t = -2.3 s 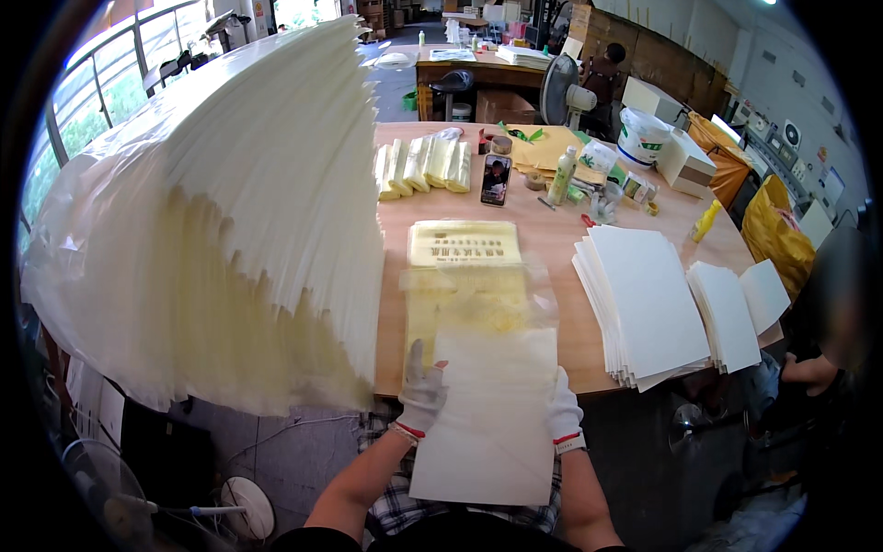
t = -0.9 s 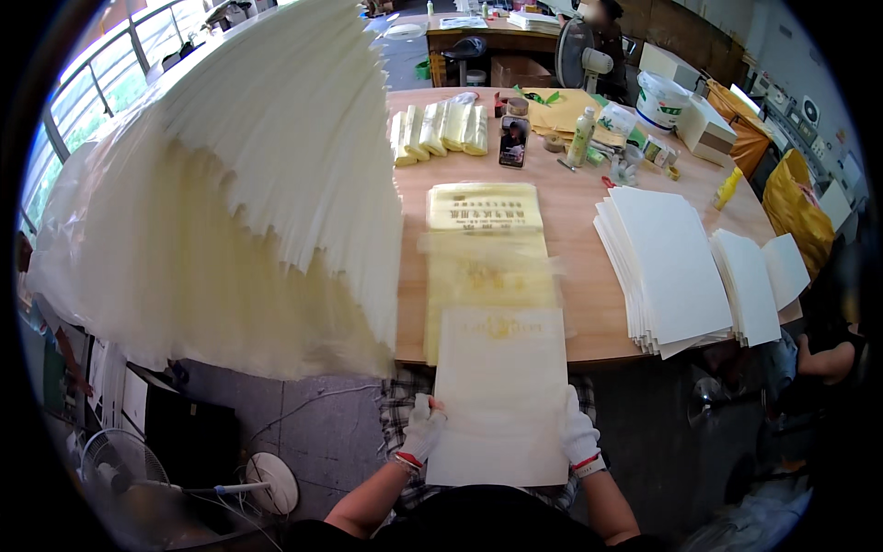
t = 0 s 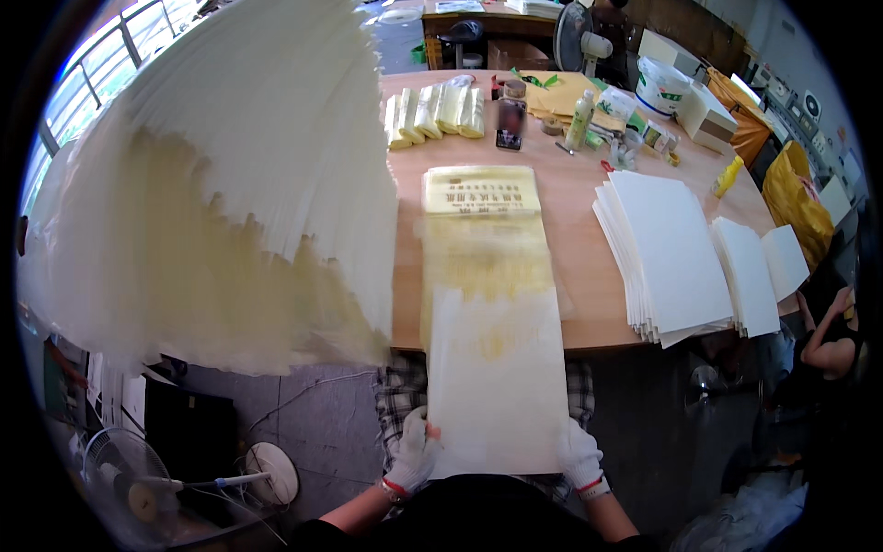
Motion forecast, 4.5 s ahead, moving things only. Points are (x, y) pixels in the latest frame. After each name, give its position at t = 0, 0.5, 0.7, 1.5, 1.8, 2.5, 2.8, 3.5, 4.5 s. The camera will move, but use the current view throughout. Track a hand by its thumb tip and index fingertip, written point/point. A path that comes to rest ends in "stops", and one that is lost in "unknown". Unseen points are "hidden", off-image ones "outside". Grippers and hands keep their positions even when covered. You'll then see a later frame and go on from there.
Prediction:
white paper sheet: (497, 381) (493, 347) (498, 347) outside (178, 70) (177, 50) stops
translucent yellow printed plastic bag: (494, 338) (493, 354) (497, 352) outside (165, 102) (168, 62) stops
translucent yellow printed plastic bag: hidden hidden hidden (505, 358) (505, 358) (492, 264) stops
left hand: (437, 432)/(433, 417) (416, 457)/(418, 453) (447, 447)/(447, 447) unknown
right hand: (560, 437)/(561, 419) (551, 463)/(552, 456) (575, 425)/(573, 415) outside (140, 55)/(229, 66) (564, 385)/(555, 382) (551, 398)/(543, 392) (550, 396)/(540, 391) (513, 302)/(505, 303)

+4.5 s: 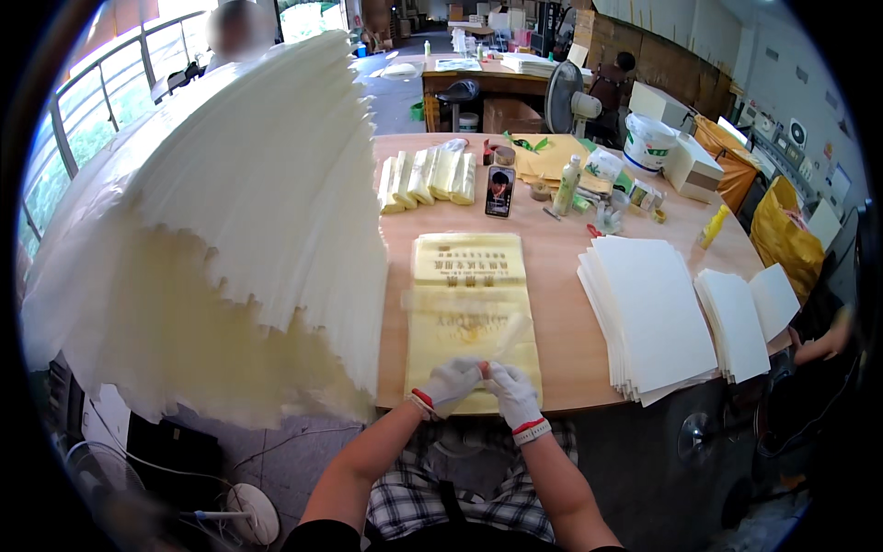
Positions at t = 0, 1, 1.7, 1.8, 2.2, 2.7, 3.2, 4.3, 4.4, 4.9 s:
white paper sheet: (653, 308) (653, 308) (661, 320) (658, 335) (596, 412) (604, 398) (494, 421) (481, 439) (480, 438) (485, 413)
translucent yellow printed plastic bag: (472, 331) (477, 333) (477, 333) (477, 333) (477, 333) (469, 336) (490, 347) (480, 420) (478, 441) (482, 414)
left hand: (484, 366)/(481, 374) (488, 386)/(485, 354) (594, 422)/(605, 415) (587, 411)/(601, 409) (538, 456)/(544, 414) (521, 396)/(516, 358) (530, 433)/(536, 406) (415, 500)/(411, 494) (411, 522)/(413, 509) (418, 499)/(421, 499)
right hand: (495, 367)/(487, 368) (600, 400)/(617, 379) (645, 384)/(644, 378) (631, 402)/(631, 395) (637, 439)/(630, 428) (576, 454)/(590, 434) (536, 428)/(561, 415) (528, 511)/(550, 477) (525, 532)/(535, 505) (548, 512)/(545, 498)

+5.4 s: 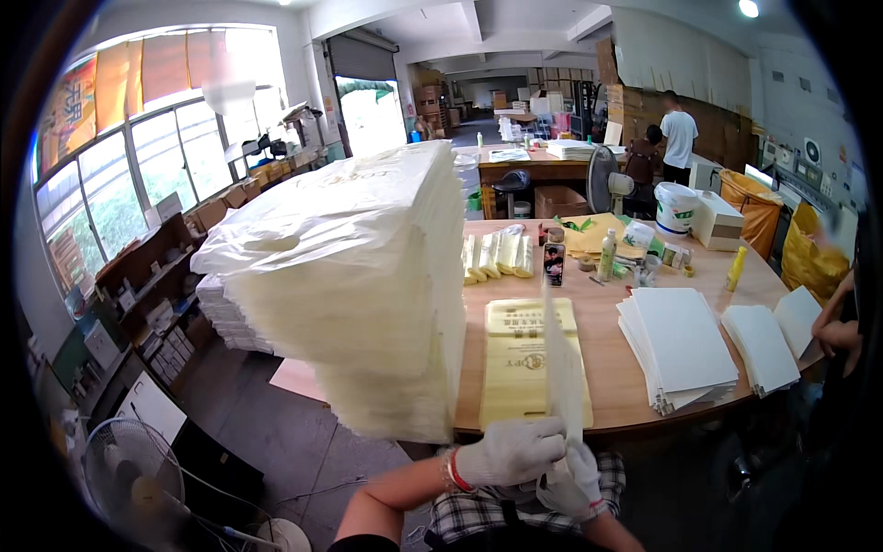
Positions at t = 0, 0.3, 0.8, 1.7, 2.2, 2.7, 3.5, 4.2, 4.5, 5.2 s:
white paper sheet: (560, 373) (450, 196) (336, 192) hidden hidden hidden hidden (350, 183) stops
translucent yellow printed plastic bag: (560, 384) (444, 218) (322, 213) hidden hidden hidden hidden (334, 196) stops
white paper sheet: (683, 338) (683, 338) (683, 338) (683, 338) (683, 338) (683, 338) (683, 338) (658, 384) (637, 419) (588, 435)
left hand: (548, 453)/(547, 448) (279, 258)/(304, 277) (240, 325)/(249, 326) (540, 423)/(532, 421) (540, 410)/(531, 411) (531, 366)/(534, 371) (543, 379)/(542, 356) (619, 426)/(626, 428) (594, 459)/(596, 431) (586, 421)/(589, 400)
right hand: (568, 452)/(567, 442) (568, 245)/(551, 221) (375, 192)/(409, 213) (593, 474)/(589, 472) (560, 440)/(553, 440) (569, 415)/(579, 411) (648, 402)/(663, 374) (640, 442)/(640, 435) (680, 438)/(668, 438) (602, 477)/(606, 468)

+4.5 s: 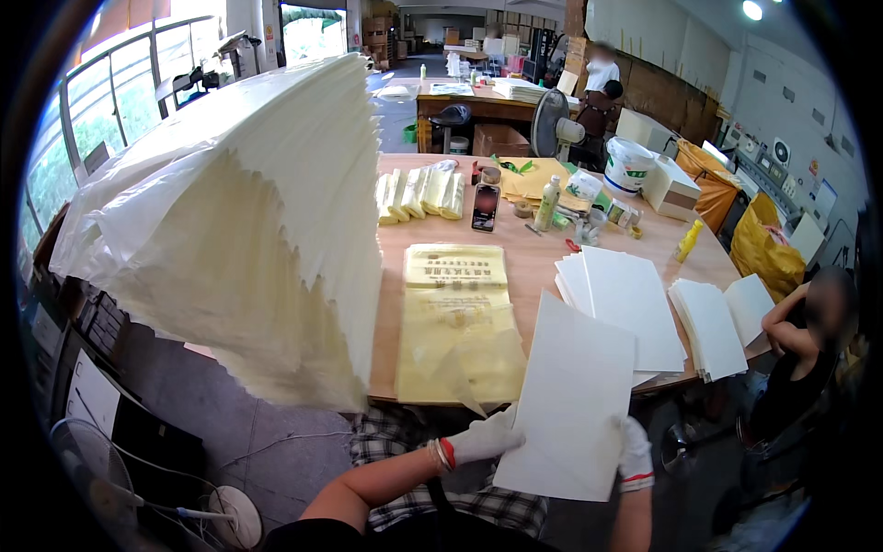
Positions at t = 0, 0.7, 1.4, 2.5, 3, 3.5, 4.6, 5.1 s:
white paper sheet: (568, 400) (511, 416) (469, 413) (468, 393) (480, 344) (238, 32) hidden hidden
translucent yellow printed plastic bag: (459, 331) (450, 331) (470, 346) (465, 408) (479, 355) (209, 52) hidden (207, 107)
left hand: (520, 442)/(521, 407) (510, 400)/(513, 378) (423, 392)/(420, 375) (405, 486)/(408, 484) (462, 458)/(461, 453) unknown
right hand: (616, 421)/(602, 419) (529, 455)/(534, 445) (525, 409)/(539, 381) (532, 502)/(532, 484) (504, 407)/(498, 394) (330, 30)/(325, 25) (480, 456)/(467, 457) (466, 367)/(460, 370)

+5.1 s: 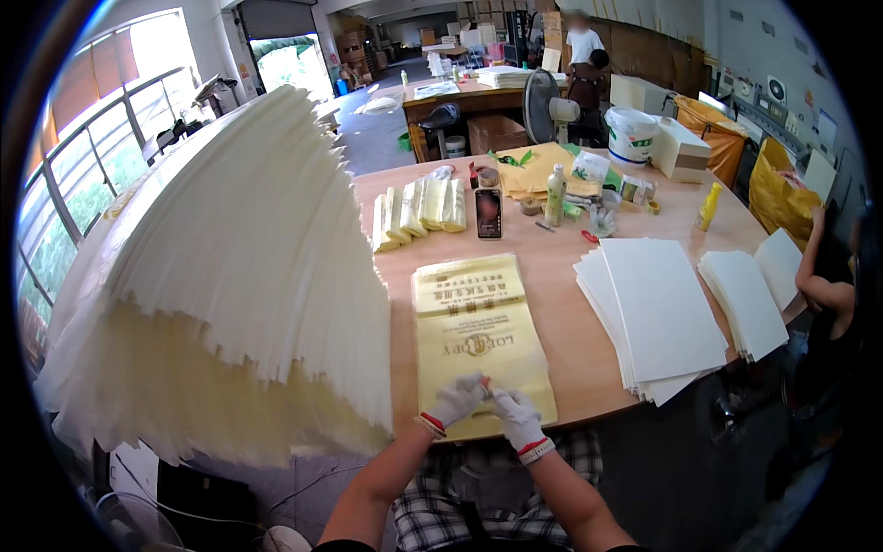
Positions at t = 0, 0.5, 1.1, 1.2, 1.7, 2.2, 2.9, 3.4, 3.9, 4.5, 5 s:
white paper sheet: (660, 306) (660, 306) (667, 305) (661, 305) (625, 391) (591, 413) (604, 410) (516, 410) (507, 428) (495, 462) (493, 424)
translucent yellow printed plastic bag: (479, 345) (475, 339) (477, 353) (477, 353) (477, 353) (477, 353) (475, 361) (497, 357) (492, 343) (495, 442) (492, 437)
left hand: (482, 380)/(479, 386) (500, 353)/(500, 346) (482, 401)/(470, 375) (493, 421)/(485, 399) (577, 432)/(585, 427) (567, 493)/(562, 454) (512, 362)/(517, 342) (531, 406)/(534, 387) (453, 403)/(445, 393) (439, 515)/(432, 510) (427, 512)/(420, 503)
right hand: (498, 395)/(493, 398) (488, 387)/(496, 373) (624, 374)/(637, 340) (635, 367)/(649, 331) (598, 469)/(597, 454) (586, 458)/(584, 442) (609, 477)/(610, 461) (556, 401)/(583, 379) (561, 405)/(566, 398) (560, 528)/(572, 527) (559, 525)/(565, 527)

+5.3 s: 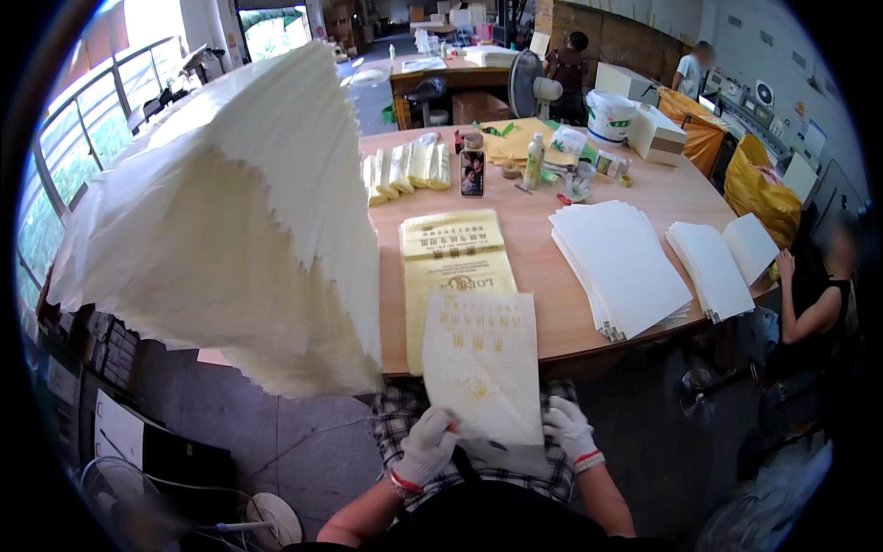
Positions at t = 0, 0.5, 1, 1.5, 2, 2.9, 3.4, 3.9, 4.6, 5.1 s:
white paper sheet: (483, 366) (369, 119) (203, 124) (213, 108) (213, 108) (213, 108) hidden hidden hidden hidden
translucent yellow printed plastic bag: (483, 379) (354, 150) (183, 154) (186, 131) stops
white paper sheet: (626, 266) (626, 266) (626, 266) (626, 266) (626, 266) (626, 266) (626, 266) (633, 257) (556, 362) (583, 350)
left hand: (451, 432)/(453, 429) (125, 274)/(126, 230) (85, 293)/(92, 296) (462, 426)/(465, 425) (489, 346)/(479, 342) (470, 296)/(469, 296) (445, 332)/(429, 309) (545, 417)/(549, 414) (534, 433)/(532, 391) (470, 310)/(460, 291)
right hand: (551, 416)/(546, 410) (515, 188)/(489, 160) (207, 96)/(256, 112) (465, 241)/(480, 212) (506, 430)/(502, 423) (480, 345)/(483, 333) (589, 349)/(596, 327) (635, 318)/(635, 311) (539, 401)/(542, 390) (575, 406)/(579, 392)

